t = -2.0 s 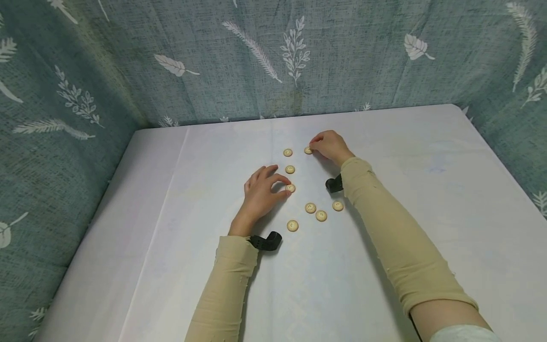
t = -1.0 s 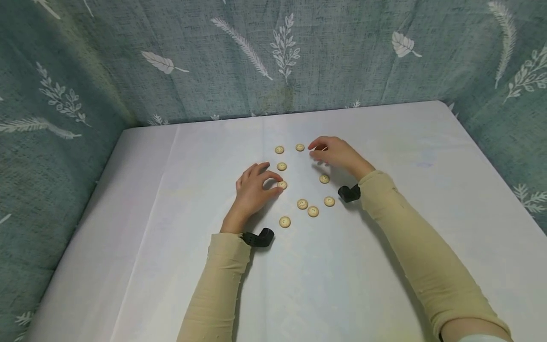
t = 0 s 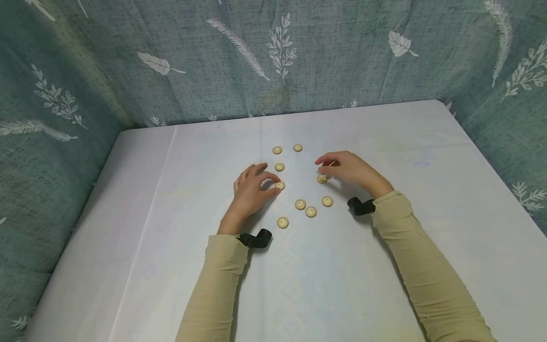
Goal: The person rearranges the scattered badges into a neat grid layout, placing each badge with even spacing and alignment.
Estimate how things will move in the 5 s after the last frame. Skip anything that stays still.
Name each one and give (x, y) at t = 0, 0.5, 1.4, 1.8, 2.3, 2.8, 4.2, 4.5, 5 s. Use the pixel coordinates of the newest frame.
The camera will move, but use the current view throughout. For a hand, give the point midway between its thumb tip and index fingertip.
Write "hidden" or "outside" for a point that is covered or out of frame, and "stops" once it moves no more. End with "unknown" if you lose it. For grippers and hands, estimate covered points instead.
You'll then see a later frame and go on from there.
round cream badge: (321, 179) (321, 179) (321, 179) (321, 177) (321, 176) (321, 175) (320, 171) (317, 170) (312, 166)
right hand: (310, 167) (311, 175) (313, 181) (312, 178) (313, 175) (313, 173) (312, 170) (309, 169) (305, 167)

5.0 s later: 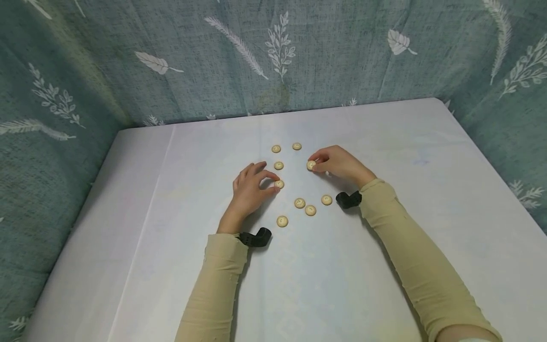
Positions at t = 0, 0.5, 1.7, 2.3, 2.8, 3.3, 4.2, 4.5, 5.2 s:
round cream badge: (311, 165) (305, 164) (299, 163) stops
right hand: (304, 166) (298, 164) (291, 162) (292, 164) (292, 164) (292, 164) (297, 164) (304, 170) (316, 174)

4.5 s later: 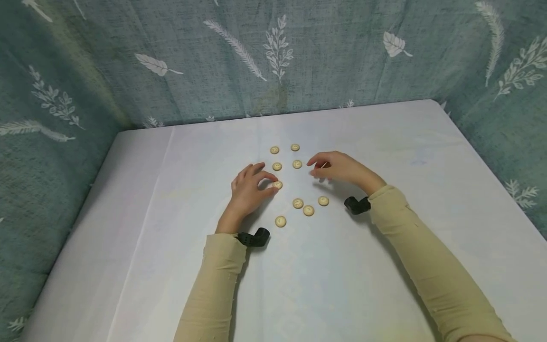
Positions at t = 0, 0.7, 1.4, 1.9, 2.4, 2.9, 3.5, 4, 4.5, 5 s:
right hand: (302, 170) (314, 174) (313, 185) (314, 193) (314, 199) (316, 202) (317, 202) (313, 201) (312, 197) (312, 192)

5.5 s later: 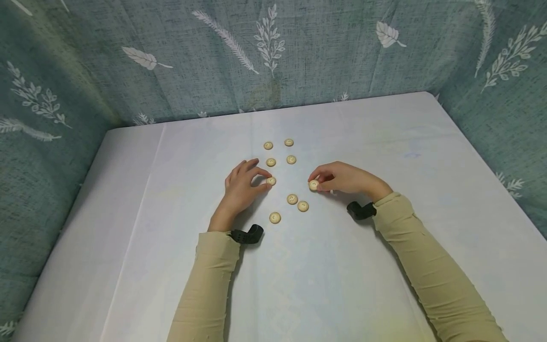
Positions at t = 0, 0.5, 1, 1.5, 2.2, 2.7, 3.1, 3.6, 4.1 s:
round cream badge: (314, 185) (312, 183) (312, 178) (309, 175) (301, 175) (298, 174) (296, 174) stops
right hand: (305, 185) (304, 184) (304, 178) (302, 176) (294, 175) (290, 174) stops

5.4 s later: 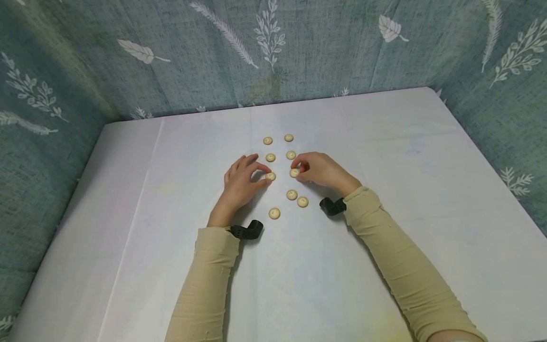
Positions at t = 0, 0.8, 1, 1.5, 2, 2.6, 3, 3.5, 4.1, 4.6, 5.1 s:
round cream badge: (291, 195) (291, 195) (291, 195) (291, 195) (291, 195) (291, 195) (291, 195) (290, 195) (290, 192) (290, 190) (298, 185)
right hand: (288, 173) (290, 169) (293, 166) (299, 164) (301, 176) (290, 189) (285, 194) (284, 195) (281, 195) (281, 192) (289, 187)

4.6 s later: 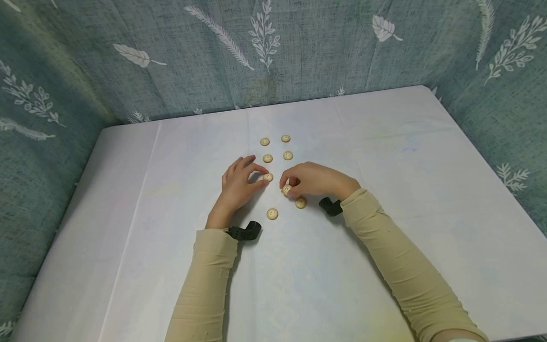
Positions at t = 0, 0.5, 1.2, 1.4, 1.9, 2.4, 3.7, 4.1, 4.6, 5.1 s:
round cream badge: (287, 190) (295, 185) (308, 177) (310, 174) (311, 169) (309, 160) (305, 136) stops
right hand: (278, 193) (286, 187) (299, 179) (300, 176) (301, 171) (299, 162) (295, 137) stops

